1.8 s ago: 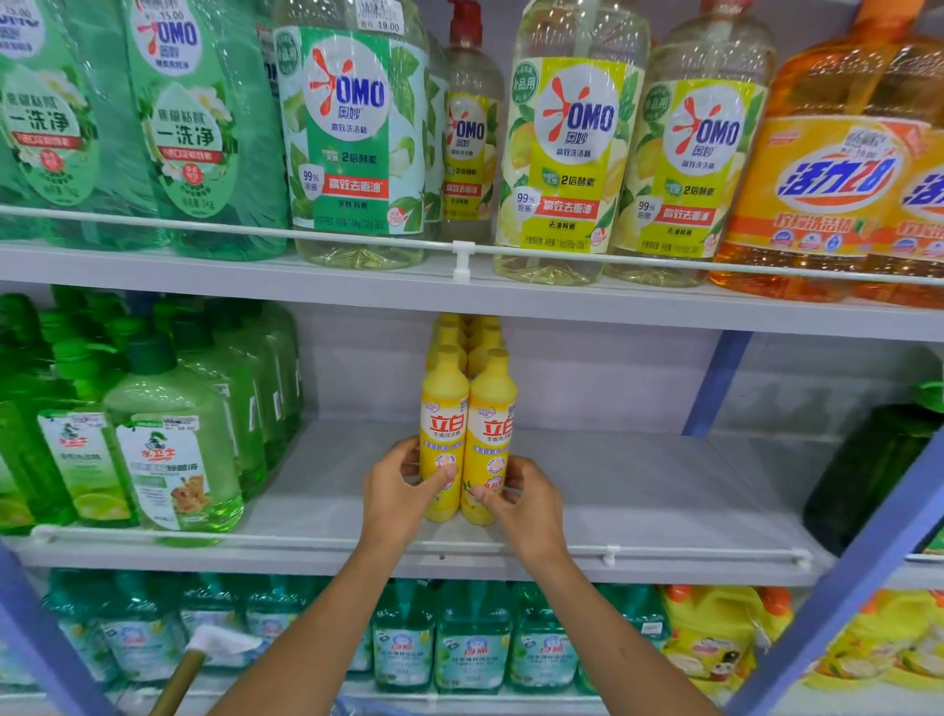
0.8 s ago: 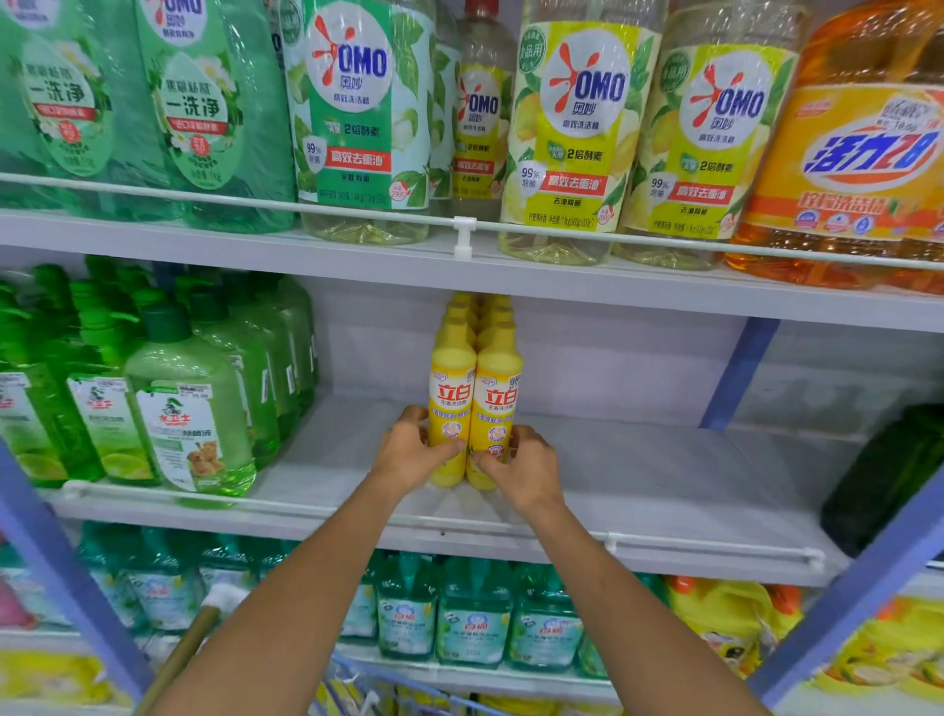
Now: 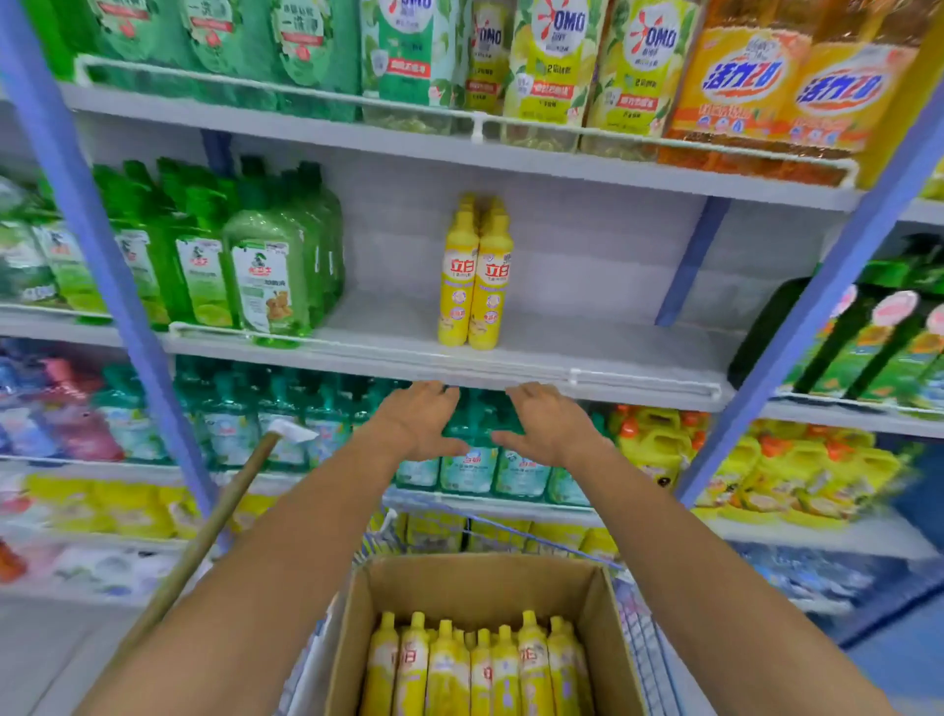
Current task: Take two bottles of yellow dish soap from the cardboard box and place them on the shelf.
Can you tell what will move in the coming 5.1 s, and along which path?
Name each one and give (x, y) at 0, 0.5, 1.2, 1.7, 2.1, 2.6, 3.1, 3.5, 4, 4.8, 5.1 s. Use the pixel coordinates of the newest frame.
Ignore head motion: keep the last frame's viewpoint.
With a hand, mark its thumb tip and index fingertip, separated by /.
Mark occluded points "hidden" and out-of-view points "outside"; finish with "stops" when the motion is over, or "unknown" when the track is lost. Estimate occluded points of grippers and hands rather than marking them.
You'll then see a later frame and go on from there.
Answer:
yellow dish soap bottle: (413, 672) (413, 672) (413, 672) (411, 686) (412, 702) (439, 624) (475, 448) (462, 342) (445, 267) (456, 279) (455, 281)
yellow dish soap bottle: (534, 667) (534, 667) (534, 667) (533, 678) (531, 698) (510, 634) (513, 456) (500, 350) (480, 272) (490, 281) (489, 282)
left hand: (468, 452)/(448, 401) (459, 599)/(443, 548) (434, 649)/(416, 625) (429, 650)/(414, 628) (435, 665)/(420, 650) (449, 616)/(446, 593) (483, 433)/(470, 408) (471, 325)/(472, 297) (465, 240)/(453, 219) (471, 266)/(457, 244) (469, 279)/(453, 263)
right hand: (493, 440)/(513, 399) (489, 583)/(499, 533) (520, 638)/(537, 618) (517, 641)/(535, 622) (510, 661)/(524, 646) (492, 615)/(508, 602) (496, 439)/(505, 414) (489, 330)/(495, 300) (476, 246)/(487, 224) (481, 265)/(504, 240) (484, 266)/(503, 248)

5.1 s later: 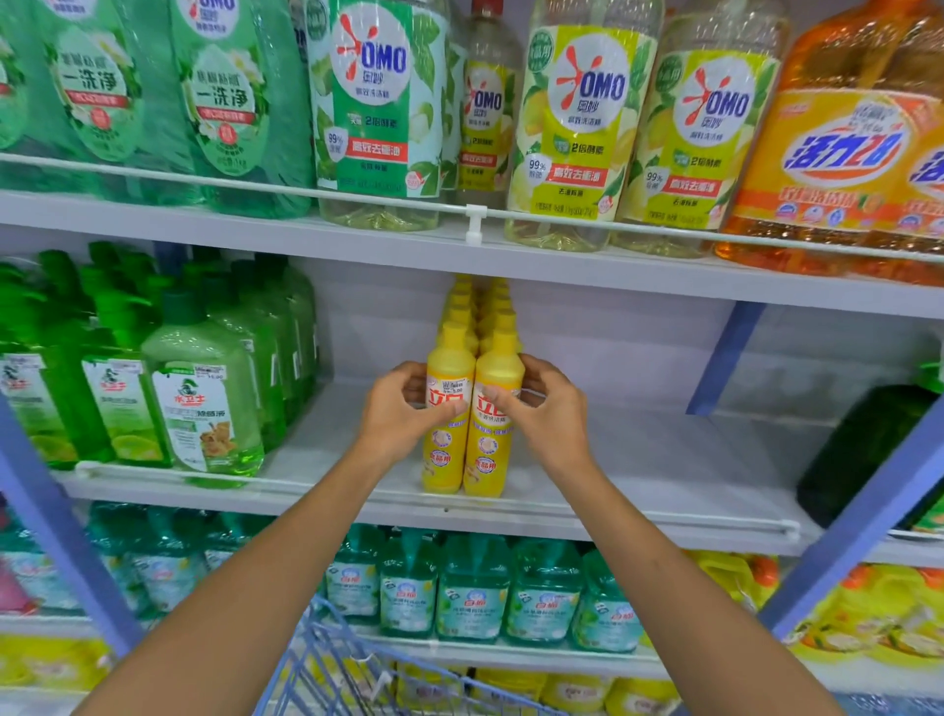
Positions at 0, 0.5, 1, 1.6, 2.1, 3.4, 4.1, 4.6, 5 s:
left hand: (465, 404)/(444, 378) (459, 441)/(440, 403) (460, 438)/(435, 414) (462, 439)/(436, 415) (458, 506)/(429, 450) outside outside outside outside
right hand: (485, 388)/(509, 359) (480, 427)/(504, 400) (475, 436)/(499, 415) (477, 442)/(499, 419) (504, 493)/(528, 445) outside outside outside outside

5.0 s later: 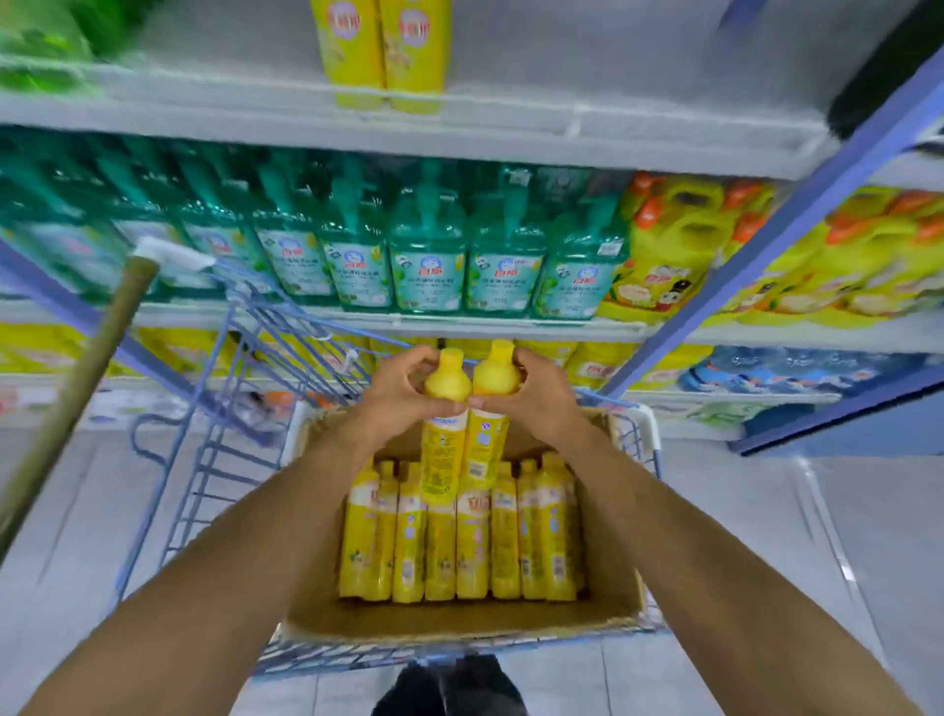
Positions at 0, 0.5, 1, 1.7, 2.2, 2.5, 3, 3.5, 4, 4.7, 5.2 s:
yellow dish soap bottle: (444, 425) (476, 153) outside outside outside outside outside outside outside outside outside
yellow dish soap bottle: (488, 415) (563, 151) outside outside outside outside outside outside outside outside outside
left hand: (467, 411)/(449, 364) (516, 96)/(477, 12) outside outside (573, 62)/(530, 8) (552, 72)/(524, 18) (546, 77)/(520, 22) (548, 64)/(514, 16) (547, 61)/(511, 15) (548, 41)/(509, 23) (550, 1)/(509, 7)
right hand: (468, 403)/(497, 376) (534, 106)/(571, 58) outside outside (570, 49)/(606, 19) (579, 58)/(602, 23) (574, 54)/(601, 9) (570, 40)/outside (562, 36)/(607, 3) (553, 63)/(589, 38) (547, 18)/outside

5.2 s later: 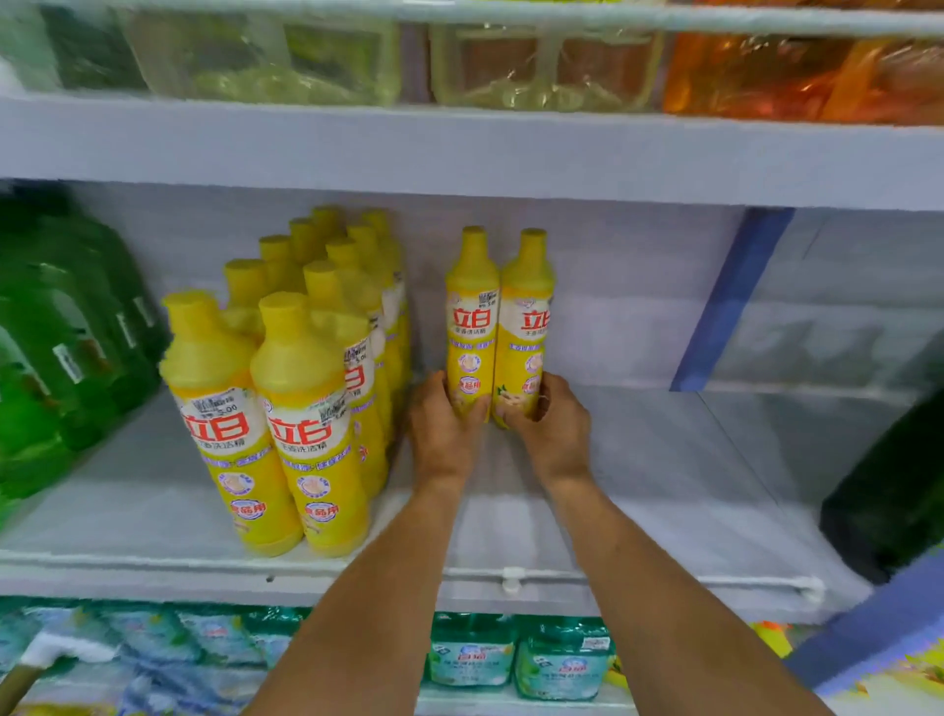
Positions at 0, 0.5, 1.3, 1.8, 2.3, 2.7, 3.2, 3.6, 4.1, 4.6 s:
yellow dish soap bottle: (472, 328) (465, 308) (465, 308) (465, 308) (466, 295) stops
yellow dish soap bottle: (522, 331) (514, 311) (513, 309) (513, 309) (513, 299) stops
left hand: (495, 395)/(460, 387) (487, 378)/(454, 356) (487, 377)/(453, 356) (486, 379)/(454, 356) (498, 401)/(469, 371) (495, 481)/(471, 413) outside outside outside outside
right hand: (495, 405)/(520, 385) (483, 388)/(512, 360) (481, 384)/(512, 361) (481, 383)/(514, 363) (504, 391)/(526, 371) (520, 475)/(542, 401) outside/(375, 698) outside outside outside

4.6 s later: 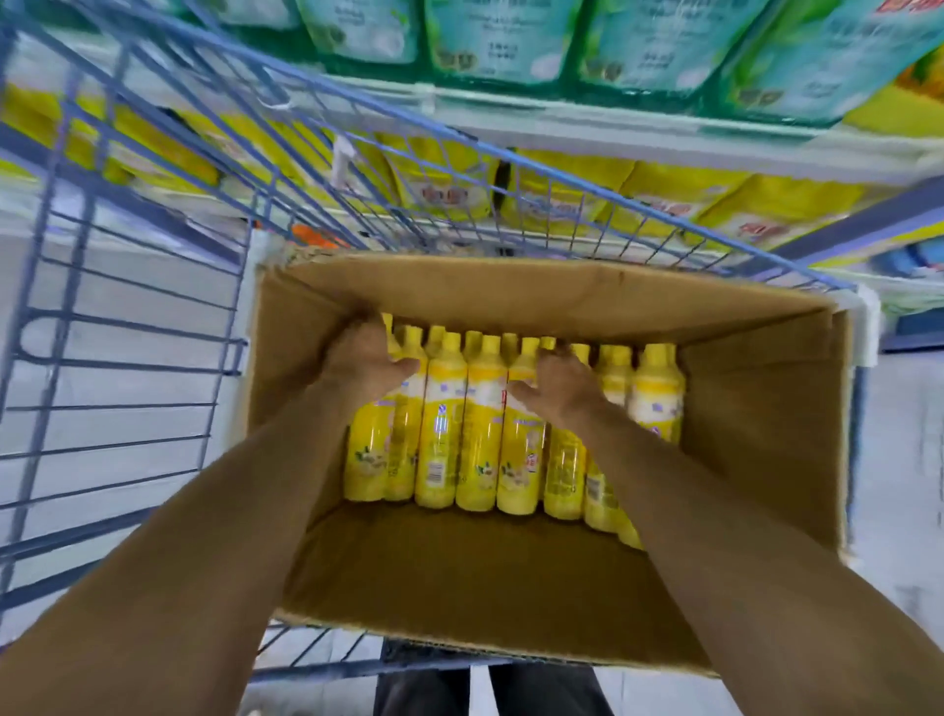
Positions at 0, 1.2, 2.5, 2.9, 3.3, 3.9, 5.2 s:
yellow dish soap bottle: (372, 416) (403, 437) hidden hidden hidden hidden hidden
left hand: (423, 362)/(386, 334) (459, 433)/(451, 343) unknown
right hand: (510, 378)/(543, 373) (510, 421)/(545, 380) unknown

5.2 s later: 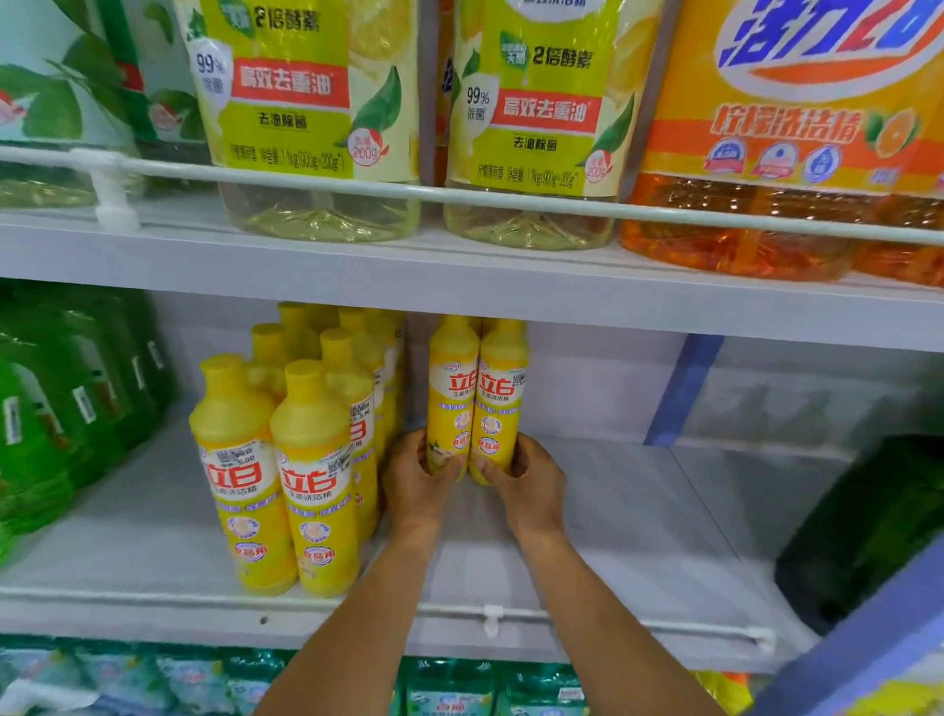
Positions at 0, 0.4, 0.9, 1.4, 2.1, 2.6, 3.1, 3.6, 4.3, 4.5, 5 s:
left hand: (467, 458)/(443, 438) (462, 458)/(444, 431) (461, 458)/(440, 437) (469, 489)/(450, 457) outside/(371, 634) outside outside outside outside outside outside
right hand: (473, 457)/(490, 441) (475, 454)/(490, 437) (478, 449)/(493, 434) (481, 474)/(503, 471) outside/(475, 613) outside outside outside outside outside outside

